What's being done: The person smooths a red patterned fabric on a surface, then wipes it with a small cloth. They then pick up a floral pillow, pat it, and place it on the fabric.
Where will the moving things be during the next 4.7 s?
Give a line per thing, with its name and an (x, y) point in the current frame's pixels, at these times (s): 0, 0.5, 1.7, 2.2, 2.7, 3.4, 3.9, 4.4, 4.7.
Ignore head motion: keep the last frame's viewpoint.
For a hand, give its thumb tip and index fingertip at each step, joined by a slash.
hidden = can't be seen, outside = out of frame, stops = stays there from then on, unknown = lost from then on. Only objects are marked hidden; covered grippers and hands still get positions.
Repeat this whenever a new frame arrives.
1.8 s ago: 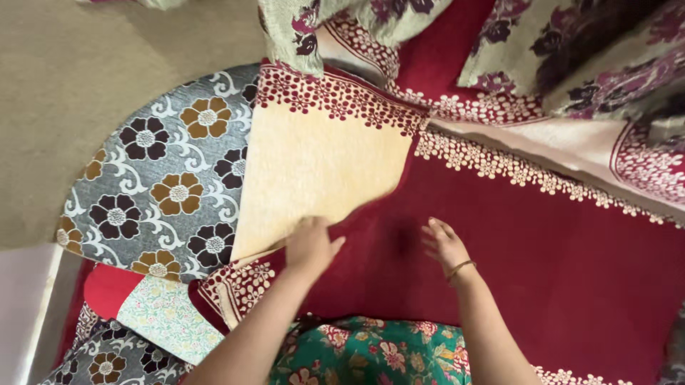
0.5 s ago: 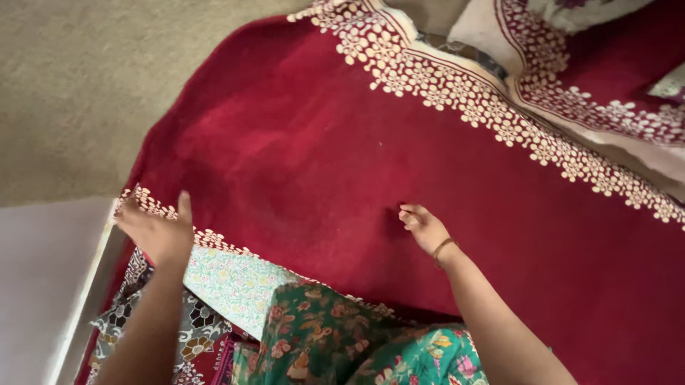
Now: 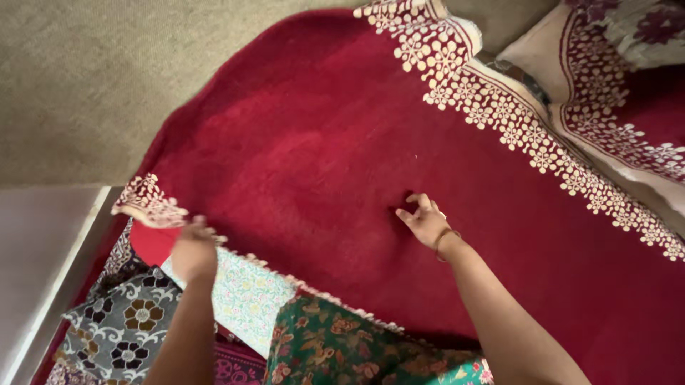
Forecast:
red seat cover with cream floral border: (439, 203) (477, 209) (465, 211) (468, 216) (459, 211) (387, 194) (390, 213) (417, 227) (390, 220)
left hand: (201, 219)/(200, 231) (185, 202)/(127, 207) (369, 113)/(334, 61) (368, 111)/(332, 61) (321, 90)/(301, 58) (186, 229)/(207, 236) (184, 281)/(191, 267) (175, 306)/(188, 303) (179, 283)/(186, 286)
right hand: (400, 212)/(410, 201) (428, 196)/(432, 187) (523, 146)/(565, 184) (523, 139)/(556, 156) (537, 153)/(561, 168) (370, 50)/(412, 30) (512, 44)/(511, 53) outside (377, 44)/(392, 14)

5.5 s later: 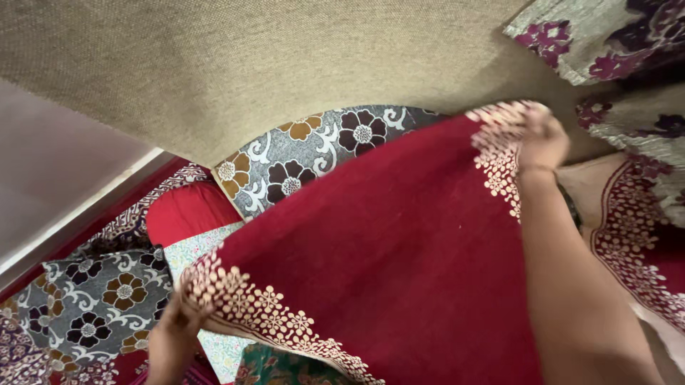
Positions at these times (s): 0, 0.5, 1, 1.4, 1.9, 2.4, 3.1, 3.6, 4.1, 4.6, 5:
red seat cover with cream floral border: (428, 278) (447, 290) (427, 269) (419, 256) (423, 251) (421, 246) (409, 251) (408, 252) (410, 252) (425, 249) (419, 248)
left hand: (209, 309)/(183, 291) (201, 301)/(195, 315) (339, 241)/(337, 208) (389, 203)/(379, 144) (388, 202)/(377, 143) stops
right hand: (534, 114)/(529, 117) (514, 89)/(539, 79) (422, 114)/(469, 111) (405, 119)/(432, 128) (427, 126)/(442, 123) (458, 111)/(476, 115) (420, 111)/(450, 122) (420, 114)/(441, 117) (418, 116)/(442, 115) (412, 129)/(435, 121) (401, 113)/(433, 110)

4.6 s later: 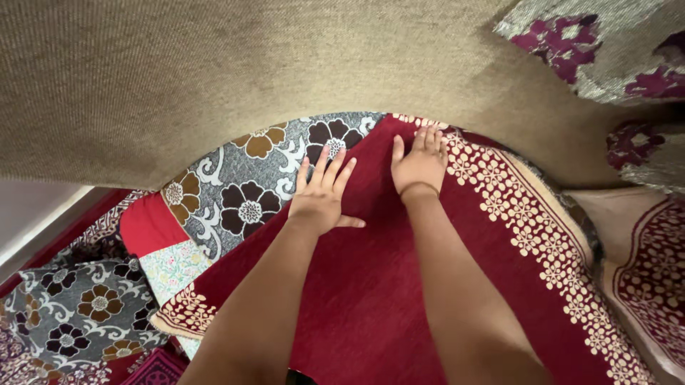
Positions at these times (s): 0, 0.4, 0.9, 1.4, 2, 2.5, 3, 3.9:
red seat cover with cream floral border: (407, 283) (399, 283) (407, 289) (411, 284) (410, 282) (405, 278) (396, 273) (415, 278)
right hand: (398, 138)/(427, 126) (382, 120)/(424, 113) (430, 157)/(480, 138) (428, 137)/(474, 129) (426, 143)/(465, 124) (386, 156)/(416, 129) (361, 138)/(397, 108) (437, 155)/(483, 137)

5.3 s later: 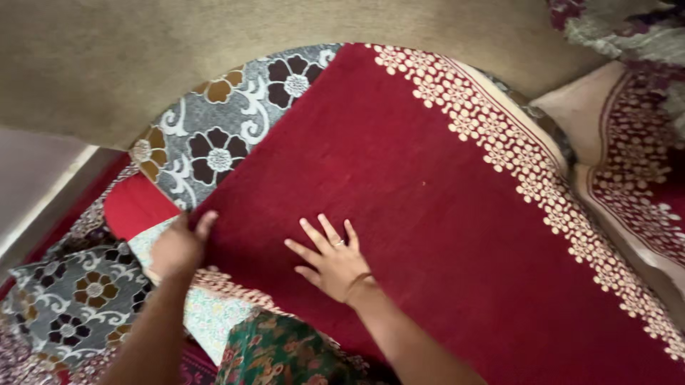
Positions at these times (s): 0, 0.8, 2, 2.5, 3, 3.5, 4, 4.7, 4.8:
red seat cover with cream floral border: (439, 241) (462, 240) (482, 292) stops
left hand: (213, 210)/(190, 215) (211, 210)/(176, 187) outside outside outside outside outside outside outside
right hand: (304, 266)/(299, 235) (378, 259)/(384, 229) outside outside outside outside outside outside outside

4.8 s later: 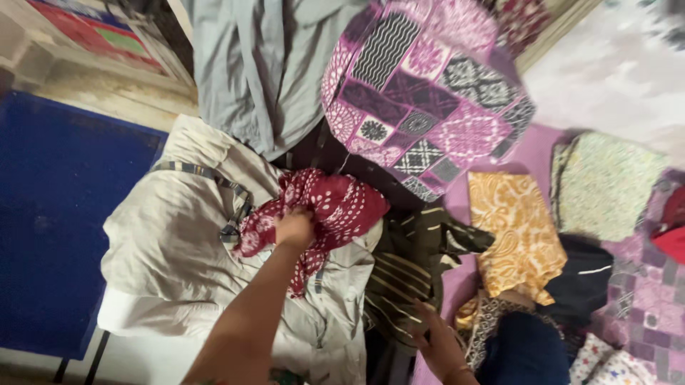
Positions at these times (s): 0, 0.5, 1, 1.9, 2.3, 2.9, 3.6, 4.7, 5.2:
small maroon cloth with white dots: (316, 214) (353, 375) outside hidden outside outside outside outside outside
left hand: (310, 225)/(312, 214) outside/(273, 377) outside unknown
right hand: (412, 330)/(420, 301) (382, 354)/(392, 297) outside outside outside outside outside outside outside

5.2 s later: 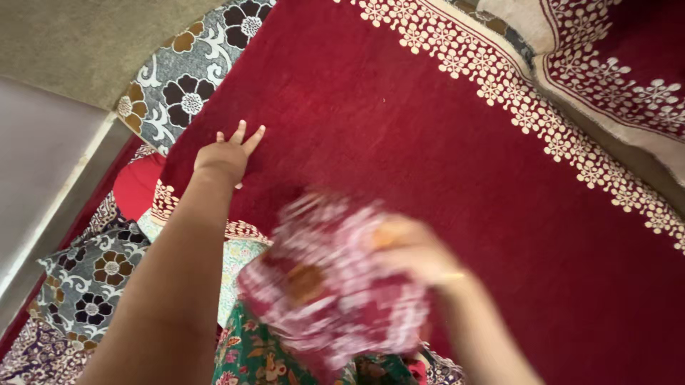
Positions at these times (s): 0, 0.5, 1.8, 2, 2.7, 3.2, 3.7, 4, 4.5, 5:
red seat cover with cream floral border: (449, 192) (449, 192) (449, 192) (449, 192) (449, 192) (449, 192) (449, 192) (462, 190) (416, 213) (445, 228)
small maroon cloth with white dots: (334, 283) (383, 148) (404, 294) (490, 353) outside outside (612, 272) (386, 205) (474, 125) (491, 136)
left hand: (235, 184)/(263, 128) (232, 185)/(260, 127) (407, 207)/(423, 180) (416, 198)/(426, 157) (584, 309)/(598, 275) (455, 279)/(448, 237) (287, 236)/(274, 201) (190, 194)/(169, 160) (177, 174)/(163, 173) (179, 161)/(177, 131)
right hand: (405, 250)/(391, 240) (383, 199)/(379, 202) (412, 328)/(403, 303) (509, 360)/(493, 340) outside outside (541, 269)/(551, 256) (426, 234)/(420, 205) (487, 177)/(503, 145) (535, 160)/(545, 140)

